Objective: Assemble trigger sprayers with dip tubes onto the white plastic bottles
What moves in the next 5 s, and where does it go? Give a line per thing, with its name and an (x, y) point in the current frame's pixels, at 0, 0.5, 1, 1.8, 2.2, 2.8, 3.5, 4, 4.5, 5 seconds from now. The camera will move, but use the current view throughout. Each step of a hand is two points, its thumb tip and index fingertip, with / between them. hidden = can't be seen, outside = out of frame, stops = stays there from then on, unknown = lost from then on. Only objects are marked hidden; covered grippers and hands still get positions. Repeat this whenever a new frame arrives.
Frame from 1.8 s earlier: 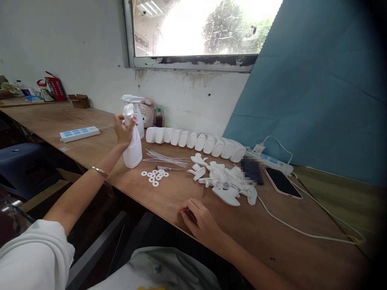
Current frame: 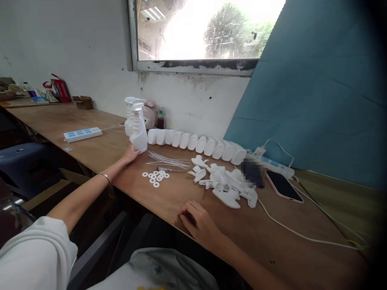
white spray bottle with trigger head: (138, 132) (140, 129) (142, 127) (147, 126) stops
white trigger sprayer head: (227, 198) (227, 198) (227, 198) (227, 198) (227, 198) (227, 198) (222, 197) (211, 204) (190, 196) (188, 197)
left hand: (139, 150)/(131, 141) (139, 147)/(133, 145) (142, 144)/(134, 141) (145, 144)/(136, 140) (142, 151)/(138, 147) (148, 199)/(155, 180) (171, 218)/(174, 219) (206, 201)/(206, 195) (192, 189)/(191, 189) (189, 202)/(187, 196)
right hand: (185, 215)/(182, 219) (184, 215)/(182, 219) (184, 215)/(182, 219) (184, 212)/(181, 216) (200, 202)/(195, 197) (235, 205)/(239, 200) (226, 202)/(234, 194) (213, 211)/(214, 200) (191, 202)/(193, 186) (186, 208)/(193, 199)

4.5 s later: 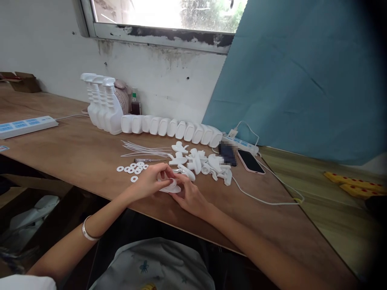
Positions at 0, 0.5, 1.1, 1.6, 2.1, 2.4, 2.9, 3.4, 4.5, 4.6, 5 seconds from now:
left hand: (173, 179)/(171, 179) (170, 193)/(168, 186) (170, 190)/(168, 189) (170, 193)/(170, 188) (170, 192)/(166, 186) (171, 193)/(164, 188) (171, 190)/(163, 189) (169, 188)/(167, 187) (128, 156)/(127, 158) (125, 154)/(125, 157) (154, 162)/(150, 162)
right hand: (173, 192)/(173, 176) (168, 200)/(174, 189) (170, 193)/(173, 192) (170, 197)/(173, 184) (170, 197)/(174, 187) (168, 198)/(172, 187) (169, 195)/(172, 186) (170, 192)/(173, 189) (172, 191)/(173, 175) stops

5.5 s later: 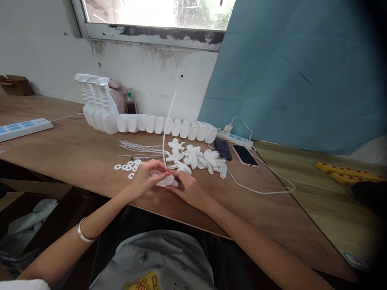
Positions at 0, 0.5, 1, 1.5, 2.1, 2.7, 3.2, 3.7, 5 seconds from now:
white trigger sprayer head: (167, 181) (168, 180) (168, 180) (168, 180) (169, 182) (166, 182) (167, 181) (174, 172) (211, 153)
thin translucent dip tube: (166, 129) (181, 128) (197, 140) (186, 132) (202, 145) (198, 140) (195, 139) (220, 141) (184, 136)
white plastic bottle: (123, 122) (123, 122) (123, 122) (123, 122) (123, 122) (123, 122) (123, 122) (109, 131) (118, 135)
left hand: (170, 172)/(168, 173) (171, 175)/(169, 175) (174, 176)/(170, 177) (172, 174)/(167, 177) (173, 177)/(169, 178) (130, 143)/(124, 124) (126, 130)/(124, 112) (107, 150)/(99, 131) (85, 134)/(96, 131)
right hand: (168, 187)/(168, 174) (169, 187)/(168, 174) (168, 188)/(169, 176) (168, 186)/(169, 176) (167, 186)/(169, 178) (168, 187)/(167, 170) (168, 187)/(168, 173) (174, 178)/(178, 170) (211, 153)/(212, 146)

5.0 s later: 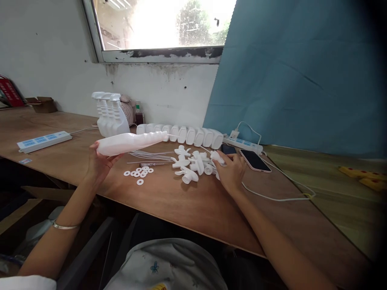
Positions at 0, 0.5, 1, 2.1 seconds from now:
white trigger sprayer head: (217, 158) (218, 158) (200, 166) (202, 170)
thin translucent dip tube: (189, 143) (189, 139) (190, 162) hidden
white plastic bottle: (128, 143) (134, 133) (145, 147) (161, 146)
left hand: (100, 142)/(109, 140) (110, 131)/(115, 130) (121, 135)/(125, 134) (136, 149)/(134, 136)
right hand: (217, 158)/(218, 151) (213, 158)/(218, 152) (197, 169)/(200, 163) (198, 171)/(201, 166)

